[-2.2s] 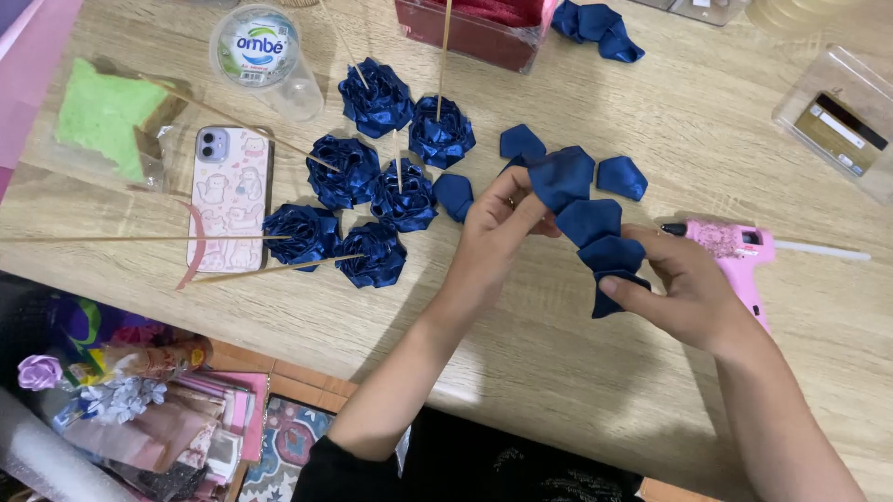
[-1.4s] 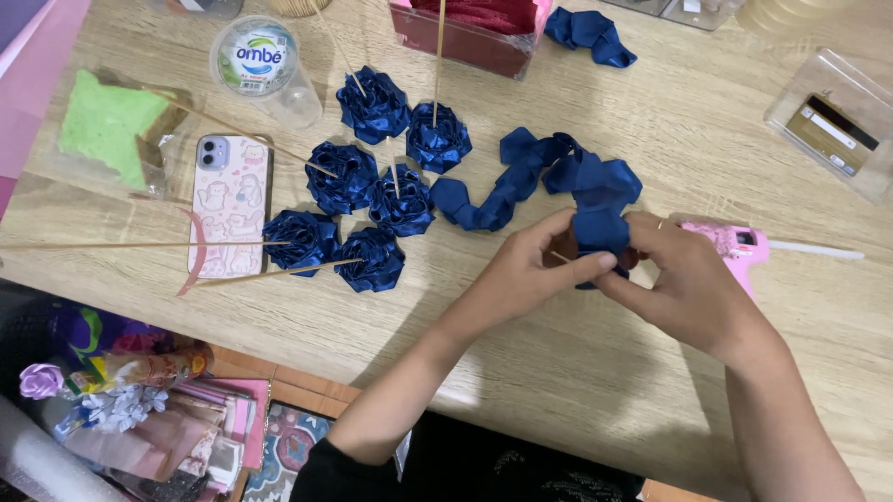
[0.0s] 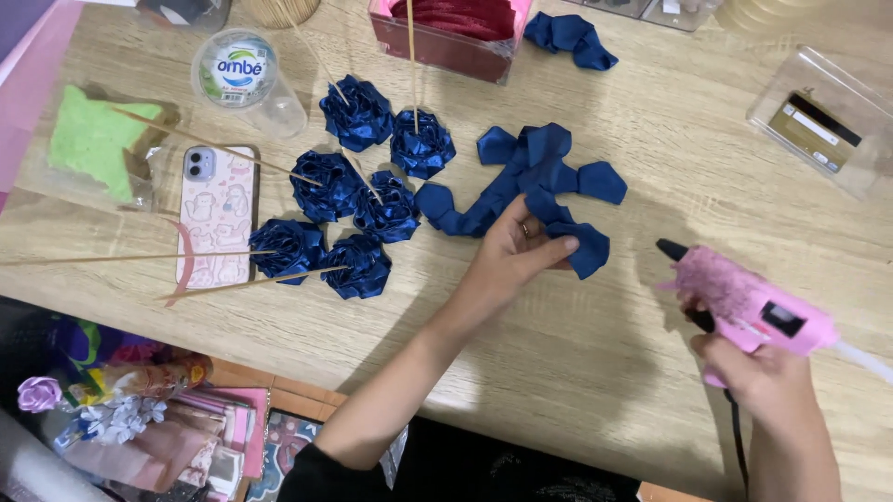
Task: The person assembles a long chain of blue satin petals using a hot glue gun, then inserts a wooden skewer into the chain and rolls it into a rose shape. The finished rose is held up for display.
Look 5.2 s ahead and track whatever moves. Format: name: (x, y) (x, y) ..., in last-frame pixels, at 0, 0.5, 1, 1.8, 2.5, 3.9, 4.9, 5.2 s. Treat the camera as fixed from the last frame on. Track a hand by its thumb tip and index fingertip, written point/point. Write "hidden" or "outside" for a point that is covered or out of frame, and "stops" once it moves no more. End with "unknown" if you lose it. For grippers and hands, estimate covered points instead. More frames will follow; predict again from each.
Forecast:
pink hot glue gun: (744, 303) (674, 326) (666, 299) (697, 258) (715, 254) (715, 254) (702, 254) (735, 239)
chain of blue satin petals: (537, 160) (533, 162) (529, 167) (483, 161) (496, 163) (538, 157) (499, 159) (487, 154)
blue satin petal: (495, 145) (495, 145) (495, 145) (516, 137) (530, 132) (595, 251) (516, 205) (506, 194)
left hand: (572, 244)/(566, 202) (569, 240)/(566, 207) (560, 239)/(559, 197) (504, 215)/(498, 191) (524, 213)/(514, 192) (592, 264)/(612, 229) (501, 191)/(526, 190) (498, 188)/(508, 174)
right hand: (699, 339)/(697, 302) (649, 355)/(643, 332) (648, 343)/(637, 294) (691, 235)/(719, 220) (528, 141)/(521, 125) (593, 246)/(612, 229) (700, 303)/(720, 300) (713, 290)/(733, 268)

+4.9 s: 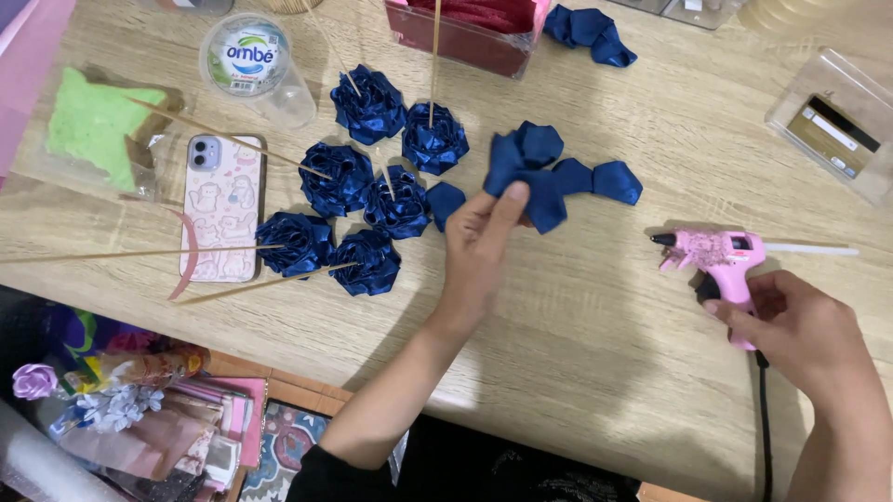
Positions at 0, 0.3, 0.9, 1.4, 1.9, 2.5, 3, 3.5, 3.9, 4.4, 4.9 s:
pink hot glue gun: (721, 258) (759, 245) (695, 313) (683, 313) (693, 273) (737, 247) (730, 263) (730, 263) (730, 263) (730, 263) (742, 252)
chain of blue satin petals: (519, 156) (506, 151) (546, 148) (544, 148) (537, 155) (513, 149) (513, 149) (521, 151) (534, 153) (543, 153) (533, 145)
blue satin petal: (546, 206) (533, 195) (590, 229) (588, 231) (574, 224) (541, 199) (540, 203) (548, 210) hidden hidden hidden
blue satin petal: (572, 176) (572, 176) (572, 176) (572, 176) (572, 176) (572, 176) (572, 176) (590, 191) (619, 262) (615, 261) (599, 247)
left hand: (521, 190)/(545, 189) (517, 187)/(527, 172) (585, 230)/(592, 218) (585, 230)/(592, 226) (569, 223)/(568, 178) (529, 194)/(538, 168) (528, 192)/(539, 181) (548, 193)/(553, 177) (568, 216)/(574, 191) (589, 239)/(587, 215) (573, 223)/(571, 200)
right hand: (713, 307)/(731, 304) (726, 294)/(747, 272) (655, 321)/(648, 294) (659, 319)/(659, 314) (673, 310)/(673, 273) (737, 267)/(751, 287) (674, 208)/(663, 199) (575, 203)/(575, 184) (609, 250)/(618, 241) (598, 254)/(601, 245) (733, 302)/(760, 299)

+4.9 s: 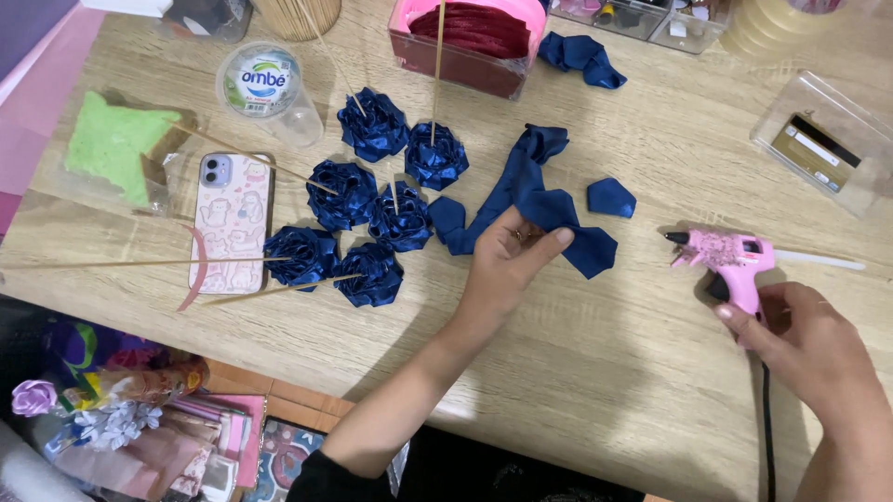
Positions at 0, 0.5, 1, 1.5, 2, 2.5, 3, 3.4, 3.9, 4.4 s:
pink hot glue gun: (731, 261) (803, 283) (705, 334) (696, 327) (758, 260) (804, 254) (827, 268) stops
chain of blue satin petals: (530, 160) (530, 158) (535, 158) (534, 159) (521, 158) (529, 156) (529, 160) (540, 155) (618, 185) (638, 222)
blue satin petal: (592, 251) (597, 247) (606, 257) (604, 257) (583, 234) (594, 236) (597, 238) (627, 213) outside hidden
blue satin petal: (610, 198) (610, 198) (610, 198) (610, 198) (610, 198) (610, 198) (610, 200) (708, 208) (827, 312) (819, 347)
left hand: (569, 234)/(567, 212) (567, 229)/(571, 218) (574, 237)/(578, 210) (575, 238)/(576, 199) (548, 219)/(550, 195) (561, 220)/(562, 206) (556, 220)/(555, 210) (575, 194)/(576, 180) (724, 227)/(716, 206) (759, 290)/(741, 235)
right hand: (728, 311)/(754, 308) (753, 324)/(770, 349) (673, 350)/(658, 327) (670, 344)/(662, 336) (731, 298)/(738, 284) (804, 269)/(839, 276) (594, 208)/(592, 181) (698, 195)/(701, 167) (795, 287)/(814, 271) (775, 316)/(808, 276)

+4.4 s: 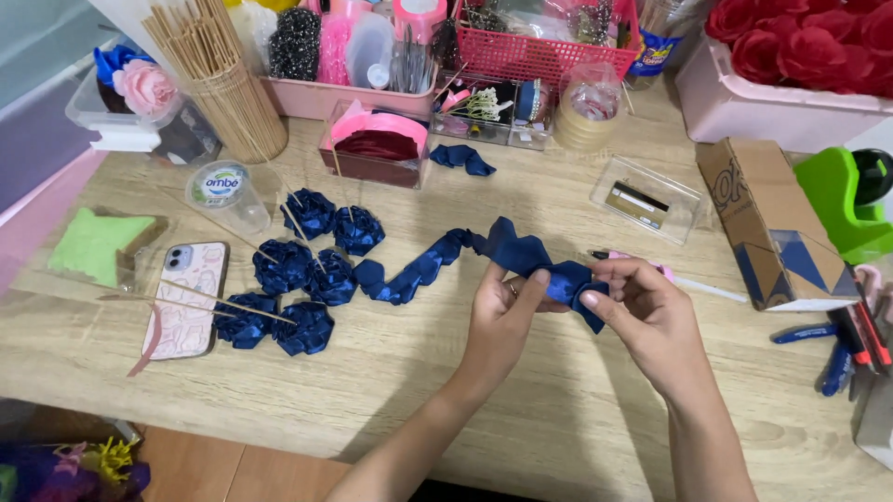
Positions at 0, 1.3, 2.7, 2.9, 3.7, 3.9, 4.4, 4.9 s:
pink hot glue gun: (653, 272) (653, 272) (653, 272) (653, 272) (680, 278) (575, 286) (479, 332) (477, 352)
chain of blue satin petals: (474, 244) (578, 282) (560, 247) (561, 242) (533, 234) (498, 248) (467, 260) (445, 269)
left hand: (545, 271)/(536, 241) (439, 281)/(436, 273) (438, 334)/(450, 308) (459, 346)/(459, 302) (425, 324)/(422, 310) (407, 326)/(400, 326) (388, 320)/(386, 320) (374, 314)/(379, 316)
right hand: (582, 298)/(594, 267) (793, 291)/(792, 281) (701, 204)/(706, 208) (702, 213)/(730, 177) (656, 332)/(660, 314) (587, 342)/(569, 313) (483, 378)/(472, 353) (502, 392)/(490, 389)

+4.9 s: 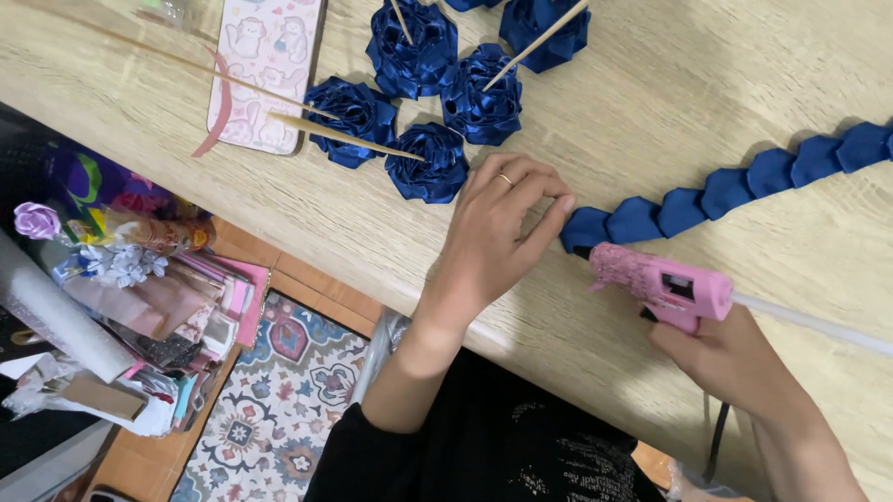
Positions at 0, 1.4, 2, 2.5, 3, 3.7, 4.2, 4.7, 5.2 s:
pink hot glue gun: (663, 283) (726, 286) (741, 281) (729, 288) (797, 298) (872, 290) (870, 297) (869, 303) (867, 310)
chain of blue satin petals: (746, 181) (757, 180) (773, 178) (784, 174) (847, 165) outside (703, 264) (757, 220) outside
left hand: (572, 202)/(567, 200) (571, 207)/(570, 206) (576, 208)/(572, 205) (584, 217)/(573, 201) (590, 224)/(573, 222) (633, 233)/(635, 213) (510, 264)/(535, 244) (528, 239)/(563, 226) (572, 207)/(598, 175)
right hand: (660, 332)/(647, 323) (705, 332)/(700, 312) (719, 330)/(718, 323) (712, 334)/(701, 304) (754, 340)/(751, 346) (863, 266)/outside outside unknown

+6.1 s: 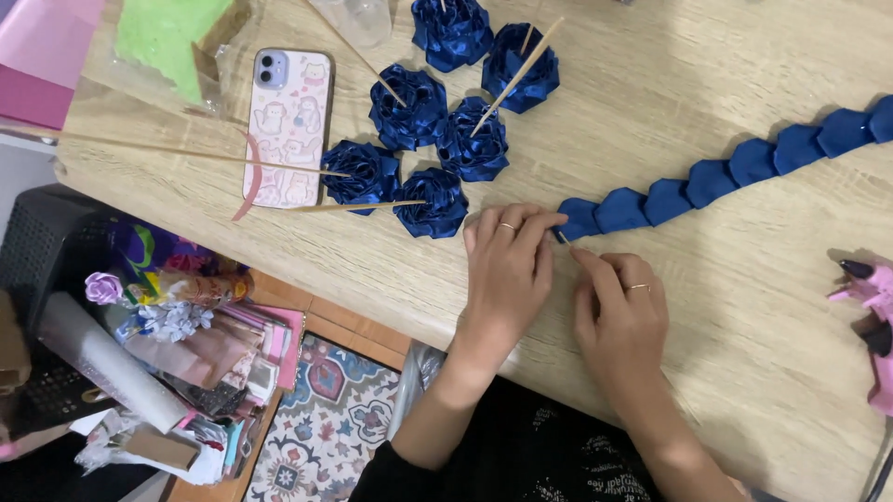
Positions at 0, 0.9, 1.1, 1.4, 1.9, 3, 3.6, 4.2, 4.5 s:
chain of blue satin petals: (733, 170) (726, 166) (725, 176) (754, 174) (757, 171) (777, 185) (773, 194) (797, 190) (804, 190)
wooden skewer: (569, 247) (572, 246) (584, 259) (651, 316) (691, 354) (696, 384) (702, 385) (712, 381) (721, 377)
left hand: (548, 237)/(564, 224) (540, 229)/(561, 212) (522, 237)/(555, 217) (515, 247)/(557, 231) (582, 313)/(584, 320) (578, 279)/(602, 299) (579, 273)/(602, 289) (613, 283)/(616, 283) (617, 277)/(615, 298)
right hand: (591, 274)/(574, 255) (599, 284)/(576, 258) (609, 285)/(593, 261) (609, 282)/(614, 277) (655, 321)/(648, 308) (648, 337)/(638, 321) (641, 343)/(640, 319) (656, 336)/(650, 326) (664, 334)/(657, 325)

